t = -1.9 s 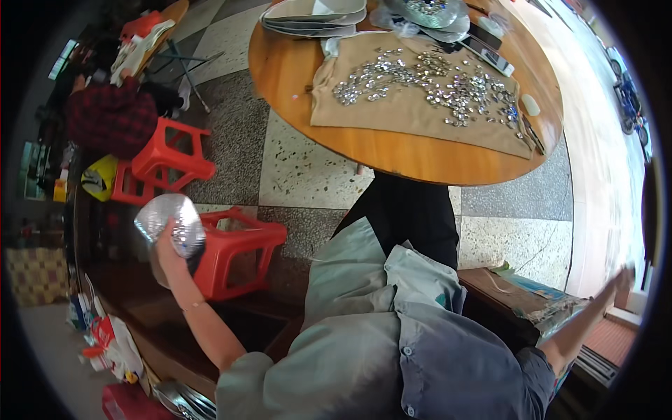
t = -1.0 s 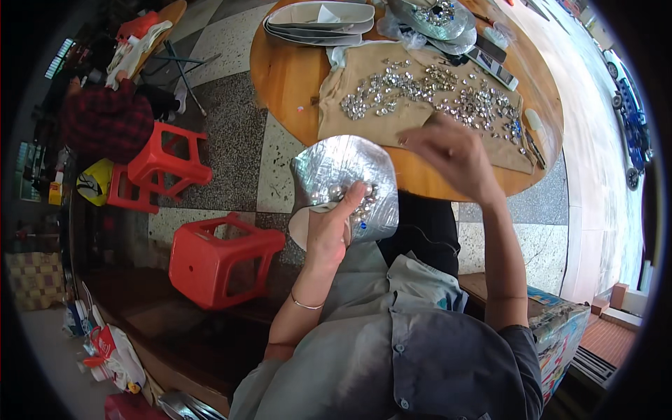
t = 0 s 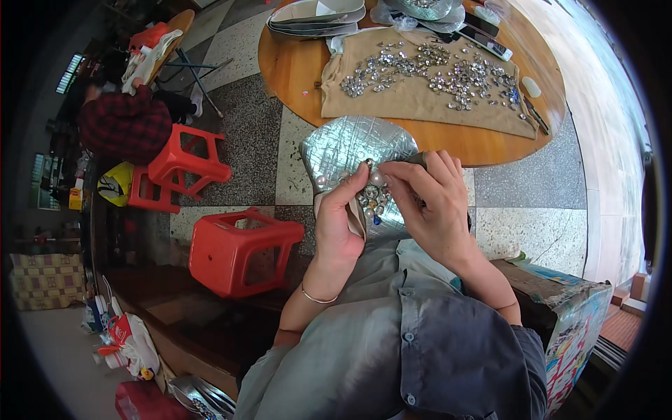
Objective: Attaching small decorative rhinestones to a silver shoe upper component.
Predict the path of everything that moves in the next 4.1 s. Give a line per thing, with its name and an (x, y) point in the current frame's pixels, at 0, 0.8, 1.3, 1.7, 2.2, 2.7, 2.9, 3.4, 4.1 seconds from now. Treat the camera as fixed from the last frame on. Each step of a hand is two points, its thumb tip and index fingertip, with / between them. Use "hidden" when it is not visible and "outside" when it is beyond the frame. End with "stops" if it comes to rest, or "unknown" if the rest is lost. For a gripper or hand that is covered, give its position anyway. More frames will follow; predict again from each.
silver beaded shoe upper: (358, 170) (464, 62) (480, 69) (473, 79) (465, 126) (450, 147) (450, 157) (430, 174) (469, 193)
sewing needle with thread: (379, 171) (490, 74) (499, 86) (502, 87) (494, 120) (484, 152) (474, 161) (456, 180) hidden
left hand: (346, 173)/(355, 165) (489, 74)/(473, 58) (506, 83)/(488, 66) (501, 92)/(487, 77) (494, 139)/(485, 119) (459, 152)/(451, 138) (458, 159)/(451, 146) (439, 175)/(434, 162) (487, 183)/(489, 171)
right hand: (380, 189)/(376, 177) (498, 82)/(497, 73) (509, 92)/(509, 85) (508, 93)/(507, 81) (505, 135)/(509, 127) (493, 160)/(494, 162) (482, 168)/(483, 168) (463, 184)/(465, 184) (496, 175)/(497, 171)

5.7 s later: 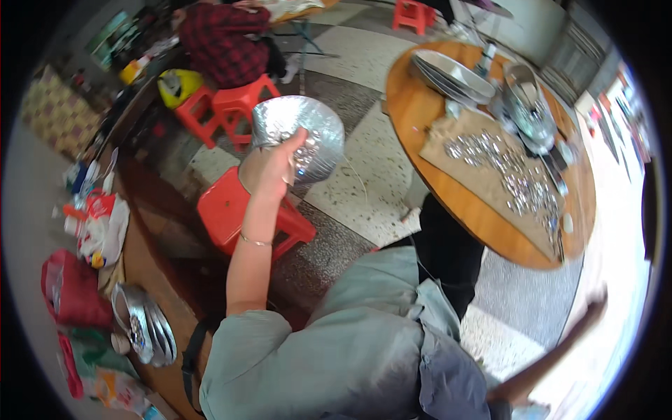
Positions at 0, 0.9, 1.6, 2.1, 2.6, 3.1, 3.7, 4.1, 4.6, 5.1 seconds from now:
silver beaded shoe upper: (298, 139) (483, 183) (495, 192) (499, 195) (501, 199) (503, 205) (507, 208) (507, 206) (505, 207) (489, 188)
left hand: (299, 125)/(297, 115) (490, 185)/(487, 175) (497, 193)/(499, 188) (500, 193)/(502, 190) (503, 199)/(504, 194) (503, 201)/(506, 199) (509, 205)/(511, 202) (509, 202)/(511, 200) (511, 207)/(511, 201) (507, 196)/(505, 185)
right hand: (589, 293)/(591, 282) (504, 200)/(500, 204) (508, 204)/(504, 196) (508, 210)/(503, 206) (507, 216)/(505, 214) (509, 216)/(509, 211) (513, 220)/(514, 207) (514, 221)/(512, 216) (512, 222)/(512, 211) (521, 208)/(524, 195)

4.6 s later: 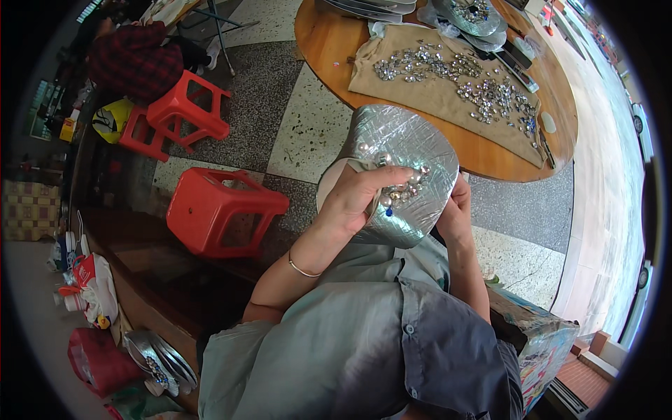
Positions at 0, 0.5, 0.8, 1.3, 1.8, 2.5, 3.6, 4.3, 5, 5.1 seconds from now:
silver beaded shoe upper: (397, 171) (355, 146) (347, 144) (317, 139) (133, 180) (371, 102) (391, 111) (397, 117) (408, 135) (408, 137)
sewing needle with thread: hidden hidden hidden hidden hidden (417, 104) (436, 122) (438, 124) (438, 138) (441, 142)
left hand: (407, 169)/(411, 154) (394, 151)/(390, 127) (387, 152)/(380, 127) (338, 128)/(320, 106) (140, 147)/(144, 156) (404, 106)/(388, 83) (420, 120)/(415, 101) (419, 122)/(419, 108) (414, 133)/(429, 115) (413, 133)/(425, 117)
right hand: (429, 184)/(425, 166) (438, 158)/(438, 134) (417, 156)/(414, 145) (558, 159)/(554, 135) (628, 253)/(629, 250) (431, 121)/(428, 104) (442, 128)/(440, 120) (446, 132)/(445, 128) (446, 147)/(445, 140) (450, 149)/(447, 141)

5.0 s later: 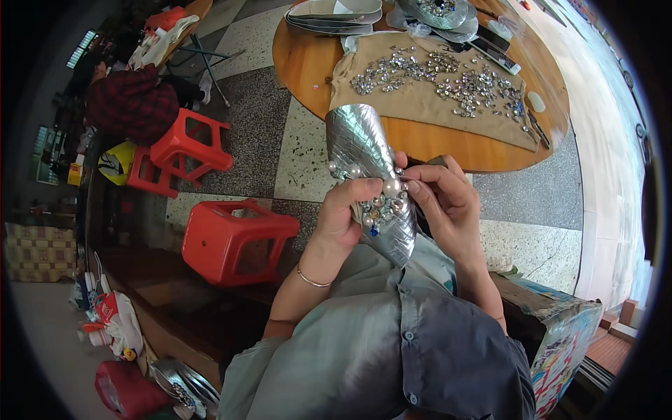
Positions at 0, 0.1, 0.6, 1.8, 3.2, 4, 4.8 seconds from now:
silver beaded shoe upper: (371, 183) (371, 184) (367, 181) (354, 175) (365, 185) (306, 192) (208, 178)
left hand: (374, 183)/(392, 155) (373, 182)/(389, 158) (369, 181)/(384, 158) (379, 197)/(383, 163) (384, 193)/(390, 170) (361, 184)/(356, 162) (216, 169)/(207, 166)
right hand: (412, 187)/(410, 179) (415, 189)/(411, 181) (421, 191)/(419, 179) (424, 195)/(417, 179) (422, 197)/(423, 179) (507, 156)/(499, 132) (639, 233)/(644, 220)

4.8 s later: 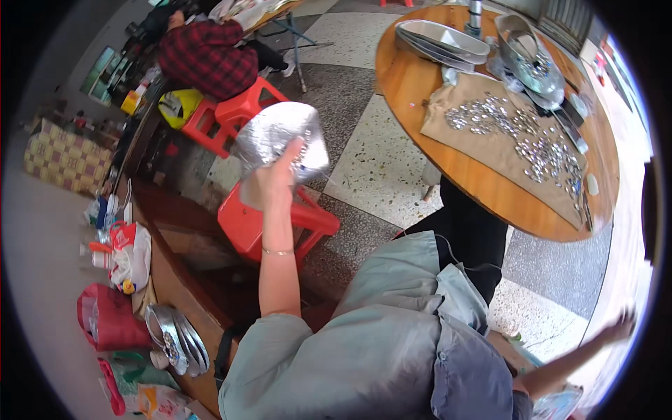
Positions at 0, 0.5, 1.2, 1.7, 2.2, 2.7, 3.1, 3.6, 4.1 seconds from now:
silver beaded shoe upper: (281, 146) (441, 174) (440, 187) (470, 187) (471, 187) (473, 190) (426, 156) (200, 154) (437, 192)
left hand: (295, 140)/(283, 133) (464, 192)/(459, 167) (472, 203)/(471, 183) (474, 194)/(471, 166) (476, 193)/(476, 169) (485, 193)/(480, 169) (427, 149)/(429, 134) (203, 137)/(208, 131) (458, 209)/(452, 177)

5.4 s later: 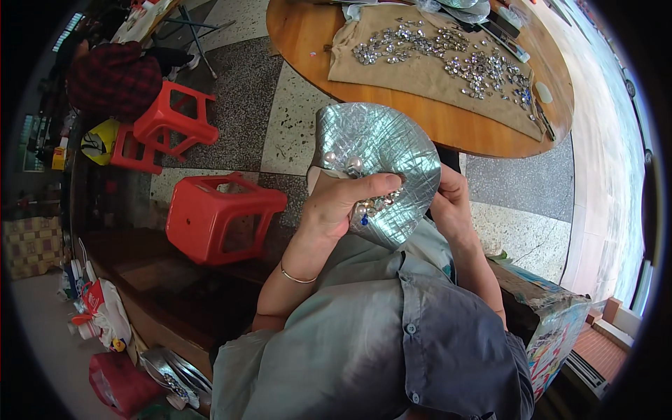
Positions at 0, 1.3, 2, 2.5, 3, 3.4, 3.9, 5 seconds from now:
silver beaded shoe upper: (378, 169) (384, 174) (380, 173) (357, 169) (165, 171) (205, 165) (332, 101) hidden
left hand: (397, 182)/(391, 145) (399, 191)/(399, 152) (407, 190)/(402, 151) (402, 191)/(397, 146) (179, 165)/(158, 161) (212, 153)/(200, 150) (337, 100)/(330, 89) unknown
right hand: (413, 183)/(402, 169) (418, 194)/(405, 182) (413, 195)/(411, 163) (425, 180)/(419, 175) (611, 219)/(612, 212) (573, 194)/(578, 182) (411, 39)/(410, 34) (413, 43)/(410, 35)

